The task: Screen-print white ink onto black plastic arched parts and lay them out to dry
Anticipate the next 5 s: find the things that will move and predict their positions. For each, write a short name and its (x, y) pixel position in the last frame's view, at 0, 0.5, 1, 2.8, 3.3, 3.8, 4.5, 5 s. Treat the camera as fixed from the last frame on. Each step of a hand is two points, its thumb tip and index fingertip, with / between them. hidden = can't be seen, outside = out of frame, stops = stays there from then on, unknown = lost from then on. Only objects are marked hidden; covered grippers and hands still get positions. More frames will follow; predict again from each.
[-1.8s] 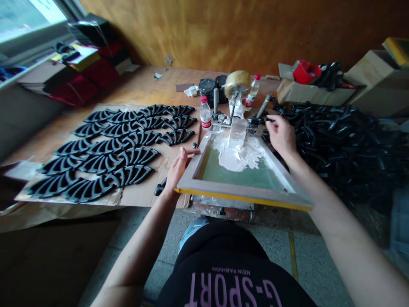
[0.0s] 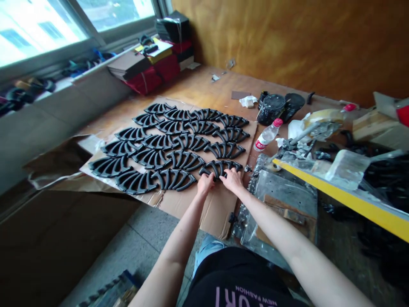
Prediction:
hinged screen-printing frame with yellow edge: (348, 186) (348, 186) (348, 186) (302, 233) (295, 228) (306, 238) outside outside
small ink-covered squeegee: (347, 169) (347, 169) (347, 169) (347, 169) (308, 235) (318, 221) hidden hidden
black plastic arched part: hidden hidden (367, 239) hidden hidden hidden (310, 238) (222, 204)
left hand: (213, 174)/(212, 178) (219, 186)/(215, 187) (240, 207)/(230, 200) (273, 225)/(263, 206) (261, 219)/(254, 207) (268, 223)/(257, 206) (310, 235)/(300, 235) (225, 206)/(219, 210)

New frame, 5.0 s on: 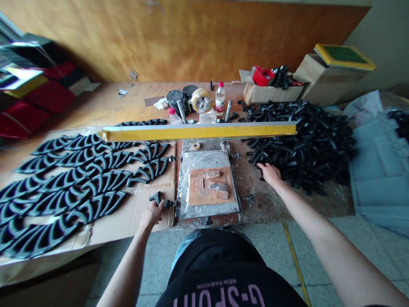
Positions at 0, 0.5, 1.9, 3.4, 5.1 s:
hinged screen-printing frame with yellow edge: (201, 132) (201, 132) (212, 178) (217, 150) (211, 179)
black plastic arched part: (262, 172) (251, 163) hidden (141, 208) (141, 208)
right hand: (266, 169)/(260, 165) (254, 165)/(255, 162) (232, 166)/(231, 169) (238, 147)/(239, 149) (235, 166)/(231, 163)

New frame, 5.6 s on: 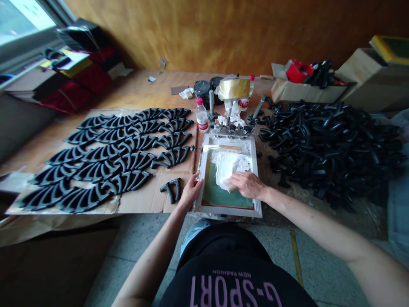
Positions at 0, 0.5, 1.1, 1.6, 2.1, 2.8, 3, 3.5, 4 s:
hinged screen-printing frame with yellow edge: (228, 175) (229, 176) (252, 126) (245, 124) (245, 124) (235, 174) (231, 175) stops
small ink-covered squeegee: (226, 173) (231, 171) hidden hidden hidden (234, 140) (234, 140) (233, 178) (231, 150)
black plastic arched part: hidden hidden (233, 175) (166, 188) (165, 193) stops
left hand: (203, 180)/(201, 174) (203, 179)/(200, 172) (191, 133)/(201, 133) (176, 190)/(179, 194) (174, 183)/(169, 193) (189, 168)/(199, 167) (203, 182)/(198, 173) (204, 183)/(201, 177) (200, 177)/(197, 170)
right hand: (236, 181)/(231, 183) (230, 175)/(226, 170) (240, 174)/(244, 174) (270, 175)/(264, 176) (242, 176)/(234, 170) (256, 171)/(249, 168) (250, 152)/(253, 139) (236, 182)/(233, 184) (232, 153)/(228, 138)

